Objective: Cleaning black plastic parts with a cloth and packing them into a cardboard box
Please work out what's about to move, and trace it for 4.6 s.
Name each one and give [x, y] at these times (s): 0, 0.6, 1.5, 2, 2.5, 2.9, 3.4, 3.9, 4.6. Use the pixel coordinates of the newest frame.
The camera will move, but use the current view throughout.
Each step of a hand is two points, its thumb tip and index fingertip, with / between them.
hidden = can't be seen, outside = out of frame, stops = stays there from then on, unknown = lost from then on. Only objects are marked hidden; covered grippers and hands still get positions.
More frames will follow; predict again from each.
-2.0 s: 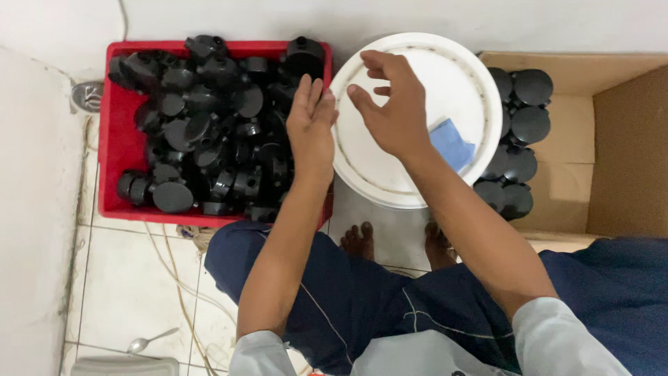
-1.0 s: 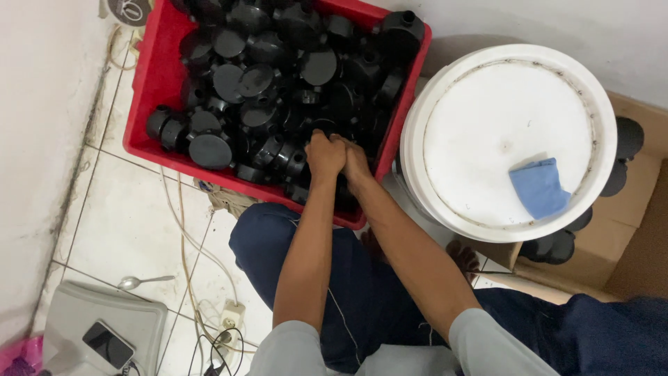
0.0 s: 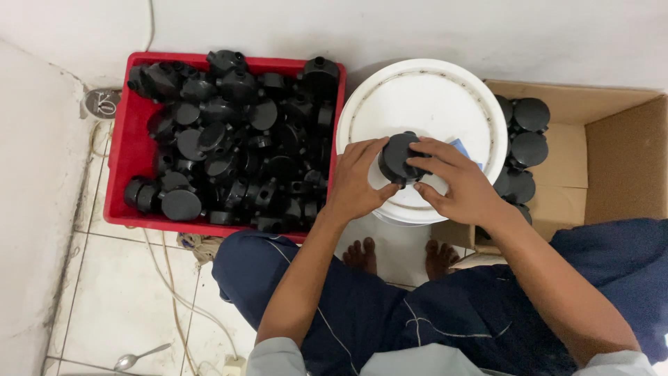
blue cloth: [461, 150] [463, 161] [457, 172] [459, 177] [422, 142] [425, 135] [423, 139] [420, 139] [431, 154]
round black plastic junction box: [402, 158] [427, 154] [427, 154] [427, 154] [418, 152] [416, 152] [417, 151] [417, 153] [427, 150]
left hand: [396, 186]/[390, 139] [411, 191]/[399, 132] [427, 166]/[448, 161] [445, 178]/[440, 169] [424, 180]/[397, 123] [421, 180]/[394, 121] [422, 179]/[394, 120] [422, 180]/[395, 121] [417, 176]/[395, 123]
right hand: [418, 184]/[409, 165] [465, 161]/[472, 151] [460, 183]/[463, 165] [463, 169]/[464, 166] [438, 151]/[424, 139] [441, 149]/[426, 130] [441, 152]/[427, 135] [436, 148]/[423, 134] [420, 175]/[405, 163]

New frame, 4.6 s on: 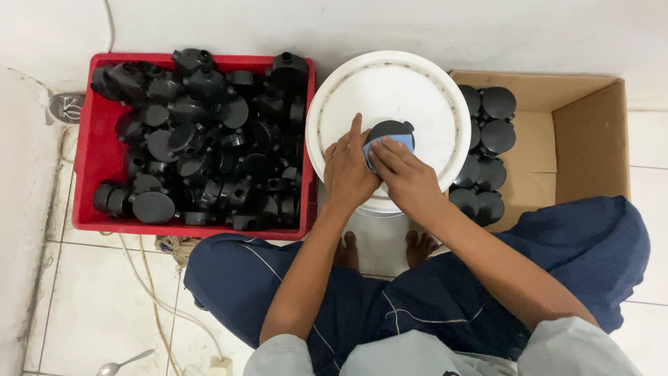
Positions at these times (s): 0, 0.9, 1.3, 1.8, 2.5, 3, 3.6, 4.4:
blue cloth: [395, 145] [386, 125] [401, 143] [398, 148] [437, 140] [419, 137] [425, 136] [426, 139]
left hand: [383, 168]/[358, 116] [388, 172]/[357, 115] [391, 171]/[359, 115] [388, 171]/[359, 114] [394, 170]/[371, 122] [396, 170]/[374, 124] [393, 173]/[380, 125] [397, 167]/[373, 122]
right hand: [385, 167]/[370, 155] [404, 138]/[384, 123] [419, 162]/[398, 144] [412, 168]/[392, 152] [449, 150]/[441, 135] [427, 149]/[419, 140] [422, 131]/[426, 132] [425, 136]/[431, 141]

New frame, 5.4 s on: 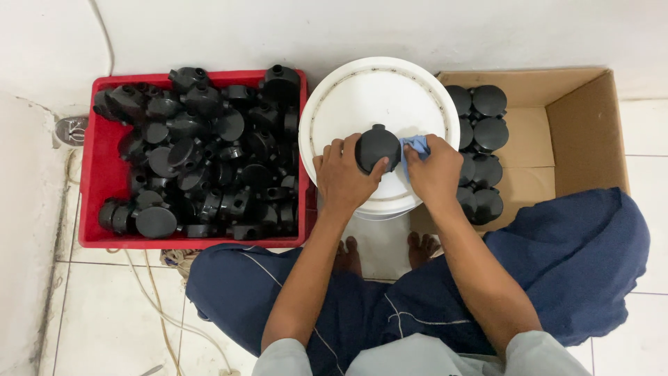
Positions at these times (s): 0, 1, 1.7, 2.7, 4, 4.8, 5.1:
blue cloth: [414, 148] [411, 159] [417, 157] [405, 146] [409, 143] [386, 148] [388, 136]
left hand: [391, 161]/[358, 136] [390, 170]/[359, 143] [390, 168]/[360, 142] [384, 180]/[365, 141] [385, 166]/[371, 143] [375, 169]/[366, 143] [385, 166]/[368, 134]
right hand: [410, 151]/[419, 151] [406, 157]/[417, 162] [414, 159]/[424, 159] [413, 149]/[405, 136] [420, 155]/[408, 136] [382, 175]/[365, 171] [398, 149]/[381, 135]

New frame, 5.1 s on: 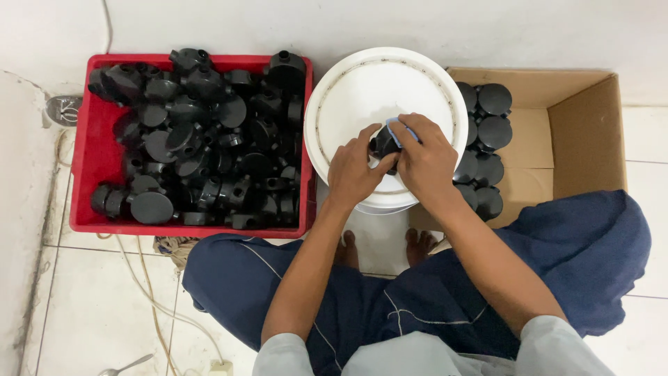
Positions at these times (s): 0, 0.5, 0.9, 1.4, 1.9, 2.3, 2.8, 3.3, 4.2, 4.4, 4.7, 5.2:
blue cloth: [398, 127] [405, 137] [404, 123] [402, 126] [420, 128] [424, 115] [432, 122] stops
round black plastic junction box: [387, 143] [391, 141] [384, 148] [384, 148] [399, 141] [396, 138] [470, 153] [523, 177] [499, 164] [501, 163] [499, 164] [497, 168]
left hand: [394, 158]/[378, 125] [400, 177]/[376, 118] [395, 176]/[369, 120] [394, 176]/[371, 121] [402, 174]/[378, 127] [394, 167]/[381, 119] [446, 159]/[462, 147] [507, 194]/[496, 182] [504, 187]/[481, 183] [509, 181]/[483, 179] [505, 186]/[478, 186] [522, 158]/[490, 140]
right hand: [409, 140]/[392, 125] [414, 160]/[395, 140] [402, 150]/[381, 129] [400, 154]/[379, 135] [442, 142]/[422, 123] [428, 154]/[412, 118] [479, 161]/[488, 127] [532, 174]/[537, 168] [505, 161]/[509, 164] [504, 164]/[511, 165] [508, 160]/[516, 167] [550, 140]/[562, 130]

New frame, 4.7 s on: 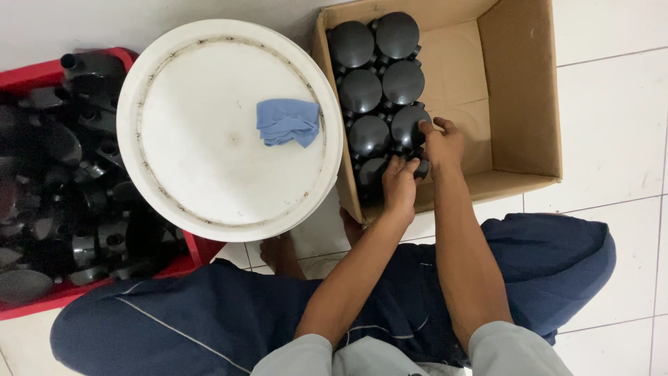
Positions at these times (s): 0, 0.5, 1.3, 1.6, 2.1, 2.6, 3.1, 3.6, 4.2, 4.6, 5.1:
blue cloth: [288, 122] [288, 122] [288, 122] [288, 122] [288, 122] [288, 122] [288, 122] [288, 122] [272, 122] [225, 189] [214, 189]
round black plastic junction box: [116, 239] [116, 239] [116, 239] [116, 239] [114, 227] [54, 236] [96, 205] [216, 170] [205, 184] [208, 176] [204, 179]
left hand: [418, 156]/[396, 153] [400, 158]/[371, 127] [9, 256]/[26, 240] [61, 254]/[63, 258] [122, 245]/[94, 239] [51, 250]/[43, 244] [103, 229]/[69, 201] [220, 194]/[185, 169] [236, 215]/[158, 158] [238, 213]/[158, 155] [234, 207]/[147, 154]
right hand: [420, 120]/[434, 121] [439, 118]/[452, 100] [60, 230]/[44, 209] [90, 240]/[102, 215] [92, 233]/[113, 208] [70, 229]/[49, 203] [115, 206]/[95, 175] [236, 155]/[231, 135] [287, 139]/[273, 120] [240, 210]/[212, 202] [222, 212]/[197, 205]

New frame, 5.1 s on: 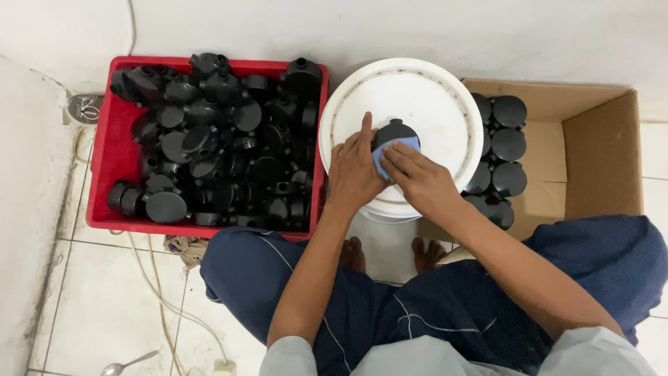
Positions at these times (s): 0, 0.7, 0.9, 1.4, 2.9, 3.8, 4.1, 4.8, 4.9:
blue cloth: [395, 154] [410, 148] [396, 130] [409, 127] [440, 138] [427, 154] [424, 125] [426, 160] [420, 162]
round black plastic junction box: [395, 143] [395, 147] [385, 151] [396, 148] [408, 145] [406, 142] stops
left hand: [393, 176]/[367, 115] [394, 181]/[366, 113] [395, 181]/[364, 114] [396, 181]/[372, 116] [398, 165]/[389, 122] [413, 164]/[387, 128] [411, 164]/[388, 128] [406, 152]/[382, 135] [408, 152]/[382, 137]
right hand: [396, 171]/[380, 161] [421, 165]/[403, 151] [402, 145]/[385, 133] [425, 136]/[411, 119] [450, 149]/[449, 130] [431, 161]/[431, 151] [438, 135]/[427, 120] [432, 169]/[432, 155] [425, 171]/[426, 160]

